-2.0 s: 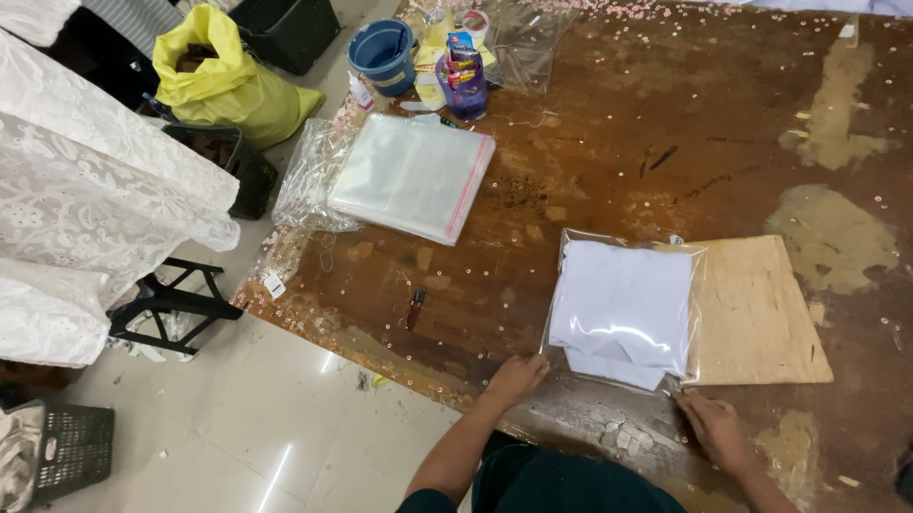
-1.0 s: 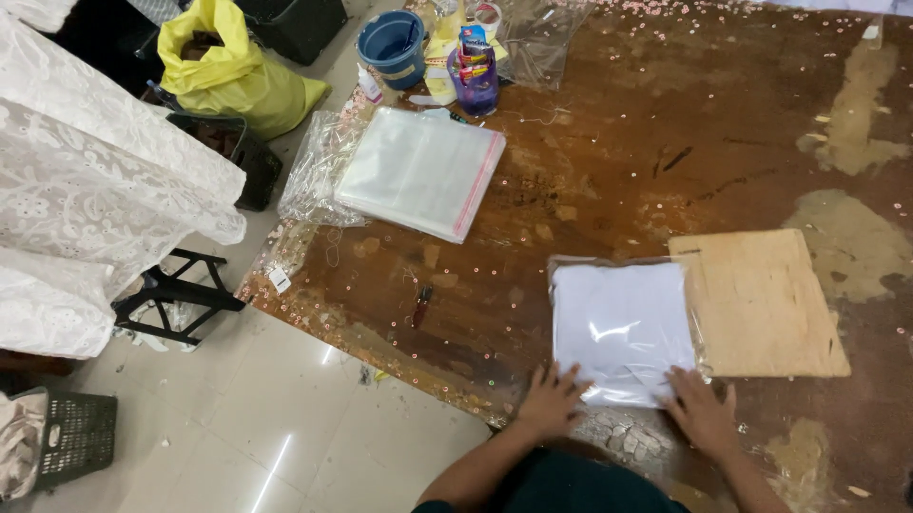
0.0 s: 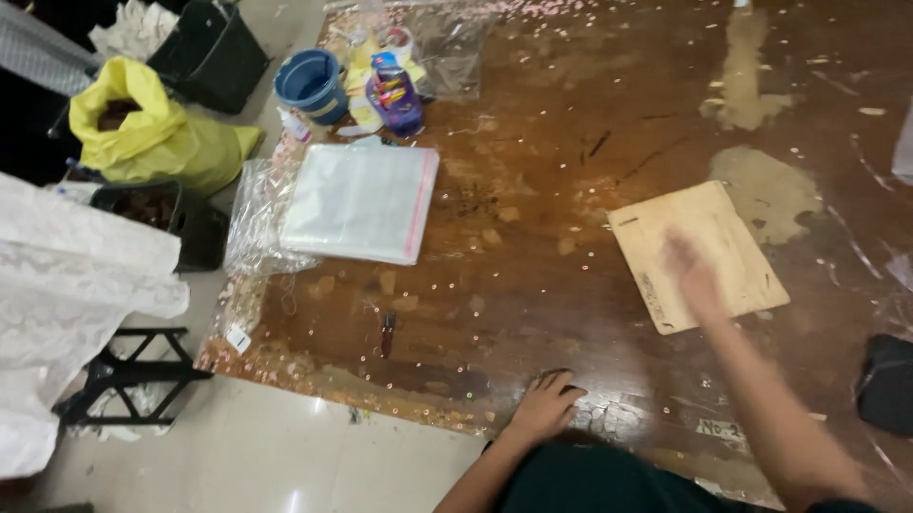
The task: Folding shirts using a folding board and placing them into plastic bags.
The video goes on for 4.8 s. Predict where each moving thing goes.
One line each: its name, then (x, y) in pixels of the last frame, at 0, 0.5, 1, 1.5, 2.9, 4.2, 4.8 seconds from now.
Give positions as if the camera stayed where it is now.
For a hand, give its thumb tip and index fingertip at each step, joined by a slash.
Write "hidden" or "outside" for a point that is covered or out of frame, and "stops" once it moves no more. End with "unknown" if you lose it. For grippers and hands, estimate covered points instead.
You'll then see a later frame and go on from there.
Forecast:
left hand: (573, 408)/(584, 393) (600, 422)/(592, 383) (612, 437)/(600, 388) outside outside outside outside
right hand: (669, 249)/(670, 237) (610, 417)/(606, 404) (614, 446)/(623, 429) outside outside outside outside

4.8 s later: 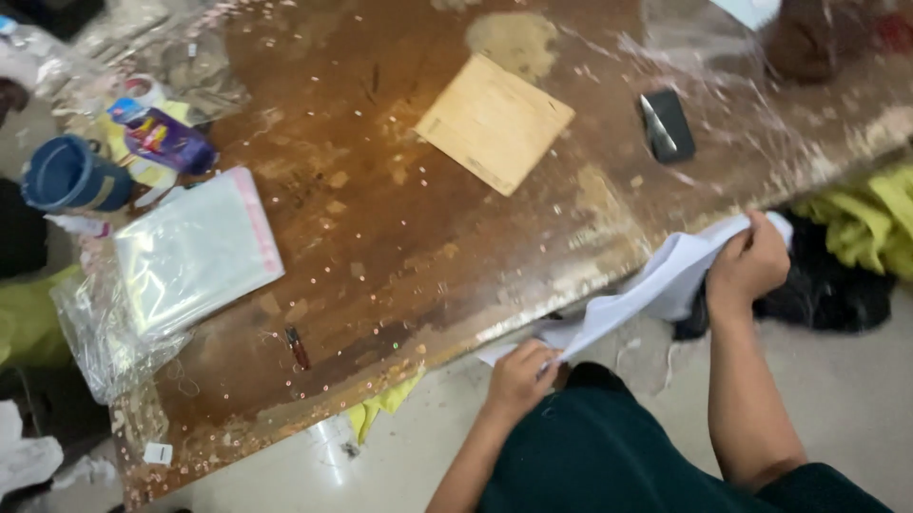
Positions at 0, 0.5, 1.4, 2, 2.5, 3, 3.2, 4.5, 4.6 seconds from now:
wooden folding board: (495, 124) (495, 124) (495, 124) (507, 119) (437, 68) (402, 290) (390, 286) stops
white short-sleeved shirt: (649, 285) (466, 240) (445, 245) (434, 231) (428, 250) (437, 245) (437, 245) (456, 255) (456, 256)
left hand: (556, 357)/(555, 354) (400, 337)/(381, 330) (386, 258)/(373, 241) (384, 260)/(370, 243) (397, 343)/(383, 328) (336, 351)/(330, 346) (341, 349)/(330, 347) (429, 378)/(417, 372) (425, 384)/(417, 379)
right hand: (744, 226)/(737, 212) (435, 232)/(421, 204) (516, 176)/(527, 151) (529, 113)/(572, 85) (475, 64)/(475, 38) (388, 241)/(386, 228) (379, 240)/(370, 225) (571, 293)/(560, 315) (571, 293)/(561, 315)

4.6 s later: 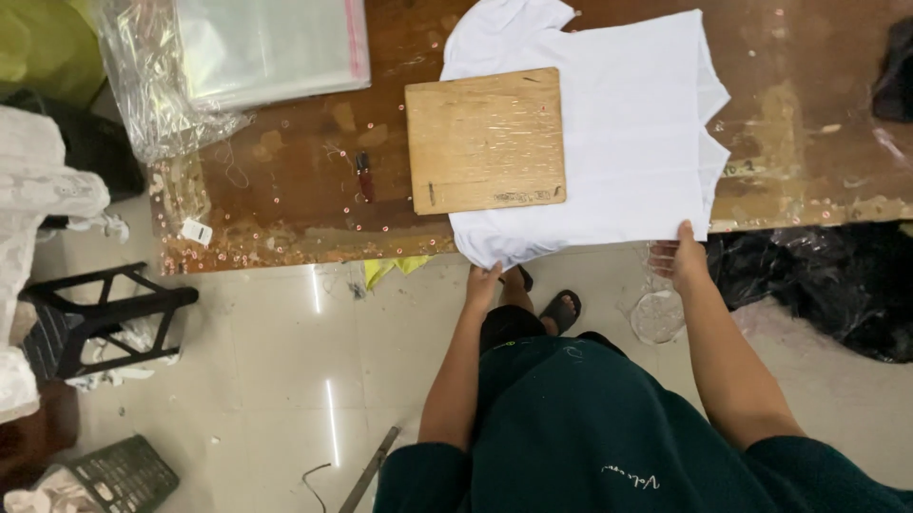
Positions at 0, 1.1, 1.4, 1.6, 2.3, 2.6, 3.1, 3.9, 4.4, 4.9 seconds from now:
white short-sleeved shirt: (585, 135) (597, 93) (588, 92) (591, 85) (588, 82) (583, 110) (586, 122) (575, 126) (577, 132) (500, 142)
left hand: (502, 260)/(487, 252) (513, 192)/(515, 166) (508, 158)/(504, 145) (491, 79)/(485, 63) (503, 1)/(489, 8) (490, 144)/(500, 140) (534, 157)/(534, 131) (711, 184)/(709, 148) (675, 162)/(670, 148) (463, 199)/(466, 202)
right hand: (691, 224)/(661, 242) (657, 188)/(675, 168) (676, 146)/(699, 127) (676, 79)/(692, 60) (672, 32)/(675, 24) (691, 95)/(694, 76) (627, 85)/(641, 61) (703, 58)/(710, 39) (672, 25)/(658, 15) (451, 83)/(448, 72)

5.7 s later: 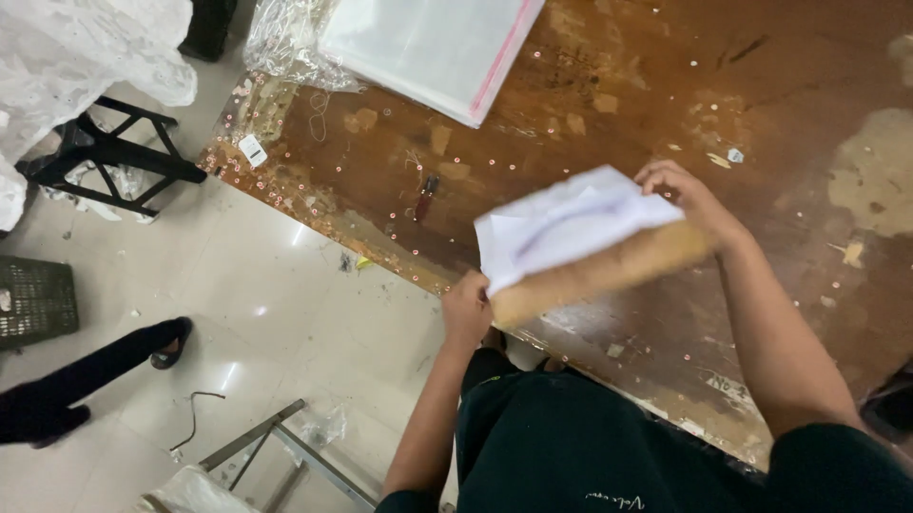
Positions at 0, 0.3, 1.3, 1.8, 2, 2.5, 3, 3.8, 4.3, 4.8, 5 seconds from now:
wooden folding board: (592, 254) (578, 262) (589, 265) (634, 339) (675, 319) (792, 261) (774, 239) stops
white short-sleeved shirt: (571, 228) (576, 249) (585, 250) (586, 242) (586, 240) (603, 271) (599, 277) (606, 254) (600, 231) (615, 247) (646, 274)
clear plastic bag: hidden hidden hidden hidden hidden hidden hidden hidden (445, 2) (512, 59) (548, 174)
left hand: (496, 293)/(486, 289) (518, 329)/(531, 312) (537, 252)/(534, 234) (586, 228)/(583, 203) (589, 230)/(586, 205) (558, 267)/(533, 243) (573, 310)/(535, 289) (569, 231)/(569, 228) (469, 76)/(469, 75) (492, 146)/(492, 147) (541, 246)/(537, 247)
right hand: (643, 212)/(641, 197) (661, 259)/(645, 248) (620, 332)/(608, 332) (646, 376)/(638, 382) unknown

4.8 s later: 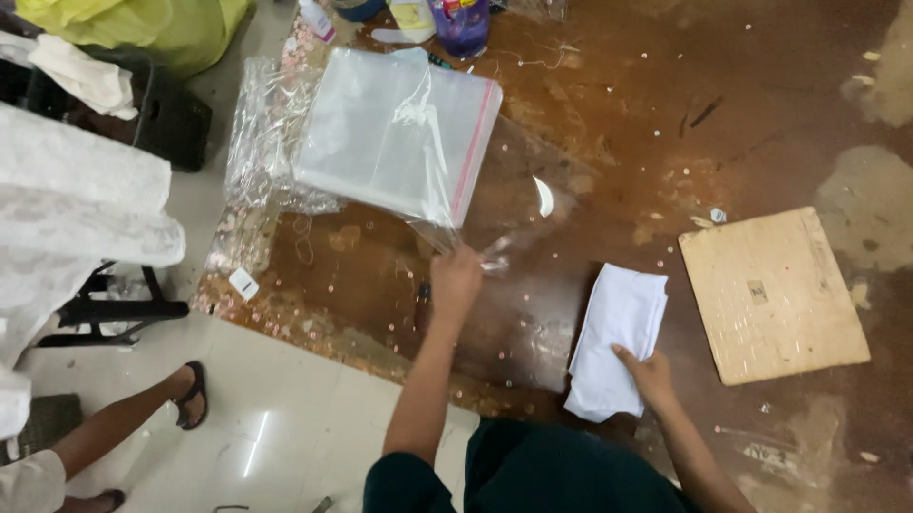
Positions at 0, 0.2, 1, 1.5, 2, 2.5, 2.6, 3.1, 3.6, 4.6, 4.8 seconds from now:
white short-sleeved shirt: (616, 342) (653, 363) (760, 435) (674, 420) (577, 346) (599, 379) (600, 380) (595, 371) (636, 342) (610, 322) (610, 325)
clear plastic bag: (478, 178) (534, 282) (570, 325) (585, 356) (606, 377) (611, 385) (607, 382) (600, 372) (642, 354) (612, 334) (613, 337)
left hand: (474, 260)/(474, 263) (541, 356)/(537, 358) (637, 382)/(643, 359) (650, 425)/(677, 414) (694, 485)/(715, 458) (657, 486)/(655, 438) (644, 480)/(640, 435) (568, 429)/(528, 410) (694, 422)/(672, 377) (564, 429)/(559, 415) (571, 438)/(568, 418)
right hand: (617, 345)/(626, 357) (653, 369)/(665, 382) (747, 446)/(764, 446) (676, 443)/(673, 422) (615, 398)/(624, 374) (611, 402)/(632, 363) (603, 412)/(618, 371) (601, 415)/(620, 378) (621, 412)/(617, 386) (633, 436)/(638, 416) (591, 445)/(583, 429)

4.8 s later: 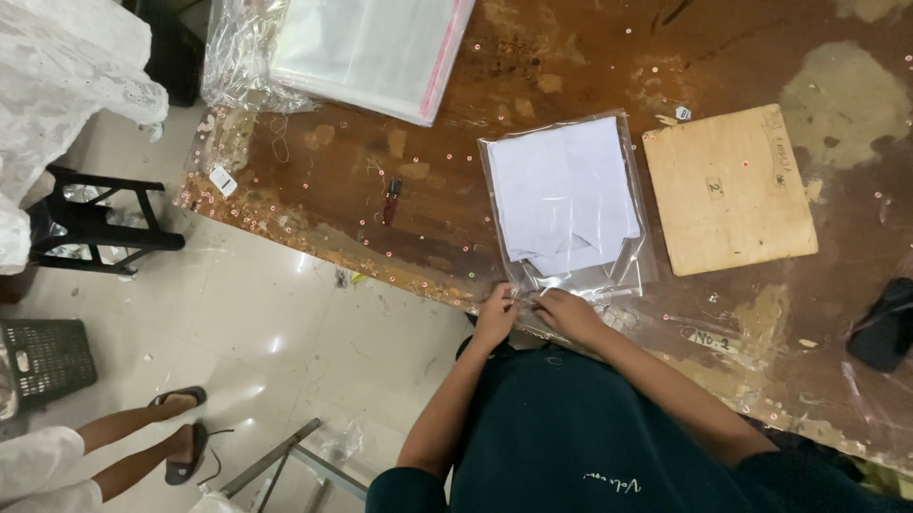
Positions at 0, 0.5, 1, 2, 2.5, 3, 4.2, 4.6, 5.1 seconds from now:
white short-sleeved shirt: (562, 195) (558, 201) (564, 196) (562, 210) (563, 215) (550, 236) hidden hidden hidden
clear plastic bag: (565, 209) (562, 213) (566, 214) (562, 210) (564, 215) (553, 236) hidden hidden hidden
left hand: (520, 303)/(519, 287) (510, 288)/(515, 290) (484, 277)/(486, 271) (500, 264)/(490, 257) (544, 304)/(550, 275) (567, 330)/(579, 317) (563, 306)/(571, 294) (602, 309)/(604, 289) (631, 342)/(640, 322)
right hand: (539, 312)/(534, 299) (526, 322)/(529, 316) (890, 329)/(887, 328) (634, 266)/(645, 264) (586, 302)/(588, 268) (575, 216)/(590, 188) (668, 122)/(675, 116) (599, 274)/(596, 265) (641, 315)/(633, 306)

